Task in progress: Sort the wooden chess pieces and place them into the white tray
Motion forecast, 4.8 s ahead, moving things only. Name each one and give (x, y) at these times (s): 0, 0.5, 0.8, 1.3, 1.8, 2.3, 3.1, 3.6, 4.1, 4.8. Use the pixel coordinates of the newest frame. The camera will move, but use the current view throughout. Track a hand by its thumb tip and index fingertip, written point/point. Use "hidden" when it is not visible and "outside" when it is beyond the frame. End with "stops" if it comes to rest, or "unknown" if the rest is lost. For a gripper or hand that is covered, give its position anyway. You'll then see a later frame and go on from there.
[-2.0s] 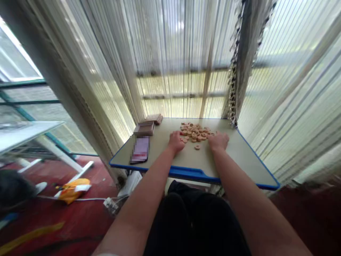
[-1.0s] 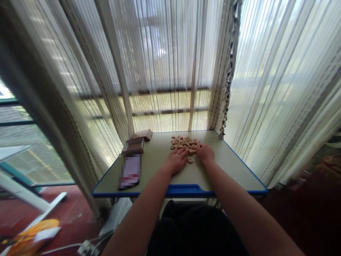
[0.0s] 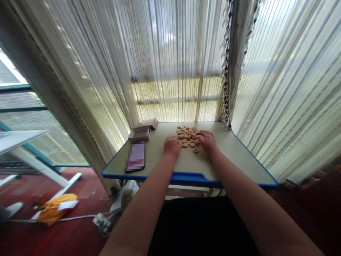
white square cardboard tray: (140, 133) (140, 133) (140, 133) (140, 133) (140, 133) (141, 133) (140, 134) (140, 131) (139, 129) (144, 123)
left hand: (179, 142)/(179, 139) (176, 140)/(177, 138) (175, 141)/(177, 139) (143, 115)/(146, 113) (120, 132)/(125, 132) (129, 133)/(132, 135) (129, 134)/(129, 135) (130, 134)/(129, 133) (131, 134)/(132, 136) (132, 130)/(133, 129)
right hand: (198, 136)/(196, 135) (197, 139)/(195, 137) (193, 139)/(192, 137) (161, 116)/(160, 115) (149, 131)/(151, 128) (146, 137)/(147, 131) (147, 134)/(146, 134) (147, 133)/(146, 133) (148, 133)/(147, 131) (156, 125)/(155, 121)

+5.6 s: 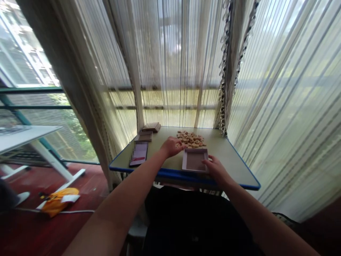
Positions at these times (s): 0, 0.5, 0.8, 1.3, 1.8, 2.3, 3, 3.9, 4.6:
round wooden chess piece with red character: hidden hidden hidden hidden (193, 145) (192, 143) (185, 154) stops
left hand: (186, 147)/(182, 147) (186, 141)/(185, 136) (185, 144)/(185, 144) (183, 142)/(184, 143) (186, 154)/(189, 150) (187, 149)/(185, 150) (180, 148)/(175, 151) (180, 146)/(176, 149) (182, 151)/(178, 154)
right hand: (204, 160)/(203, 156) (199, 164)/(199, 158) (195, 149)/(193, 146) (194, 144)/(193, 143) (192, 144)/(192, 144) (192, 142)/(191, 142) (186, 152)/(185, 153) (185, 160)/(185, 158) (185, 157)/(186, 155)

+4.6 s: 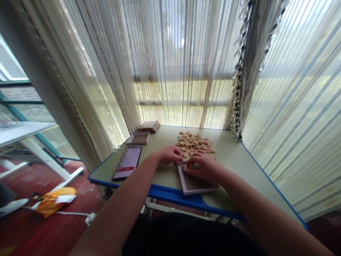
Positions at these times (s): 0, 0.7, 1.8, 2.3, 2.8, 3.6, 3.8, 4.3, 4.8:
left hand: (183, 160)/(179, 163) (185, 159)/(180, 163) (180, 156)/(181, 159) (178, 150)/(183, 152) (183, 153)/(187, 156) (172, 148)/(178, 144) (176, 148)/(179, 146) (180, 151)/(186, 151) (180, 150)/(185, 150)
right hand: (188, 170)/(188, 167) (187, 169)/(186, 168) (196, 159)/(194, 160) (206, 157)/(196, 159) (202, 156)/(199, 158) (200, 158)/(196, 159) (200, 158)/(195, 160) (199, 158)/(194, 159) (188, 170)/(188, 170)

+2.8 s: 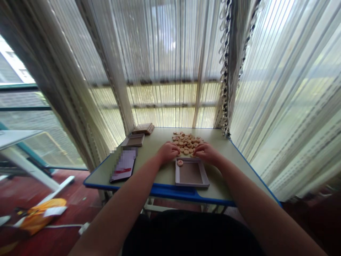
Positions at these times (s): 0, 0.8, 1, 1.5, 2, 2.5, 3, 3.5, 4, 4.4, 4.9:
round wooden chess piece with red character: (180, 163) (180, 163) (180, 163) (180, 163) (182, 164) (201, 141) (207, 145) hidden hidden hidden (209, 144)
left hand: (177, 152)/(181, 155) (166, 148)/(172, 144) (171, 148)/(173, 146) (175, 150)/(180, 150) (174, 149)/(179, 149) (178, 149)/(179, 149) (180, 151)/(180, 150) (180, 151)/(179, 153) (180, 149)/(178, 152) stops
right hand: (195, 153)/(192, 156) (193, 155)/(189, 157) (193, 156)/(189, 157) (192, 155)/(188, 157) (182, 167)/(182, 167) (199, 143)/(200, 137) (208, 144)/(207, 144) (204, 151)/(202, 149) (205, 151)/(202, 148) (204, 149)/(205, 149) (188, 152)/(186, 153)

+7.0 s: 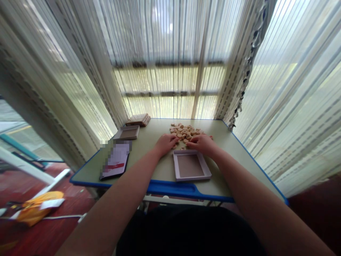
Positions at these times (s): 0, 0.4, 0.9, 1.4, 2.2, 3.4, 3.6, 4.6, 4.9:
left hand: (179, 139)/(178, 142) (177, 138)/(176, 143) (171, 140)/(176, 142) (167, 142)/(170, 143) (182, 141)/(182, 144) (181, 137)/(182, 138) (179, 139)/(180, 139) (179, 142)/(183, 142) (181, 140)/(186, 138)
right hand: (187, 144)/(189, 146) (192, 139)/(192, 140) (191, 142)/(192, 142) (193, 138)/(195, 143) (194, 140)/(189, 139) (192, 145)/(191, 143) (193, 145)/(193, 144) (189, 138)/(187, 131) (187, 141)/(184, 140)

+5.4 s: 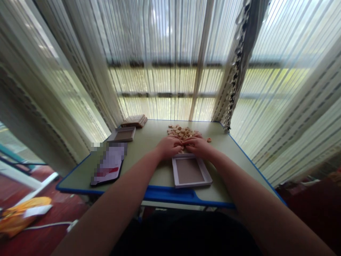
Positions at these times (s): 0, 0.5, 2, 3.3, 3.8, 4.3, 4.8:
left hand: (181, 147)/(185, 147) (182, 146)/(181, 145) (169, 138)/(173, 133) (176, 134)/(176, 142) (174, 135)/(172, 142) (174, 134)/(172, 143) (173, 133)/(171, 139)
right hand: (186, 146)/(182, 145) (185, 147)/(185, 147) (187, 146)/(184, 145) (187, 148)/(182, 146) (196, 146)/(194, 146) (193, 139)/(191, 136) (191, 138)/(190, 135)

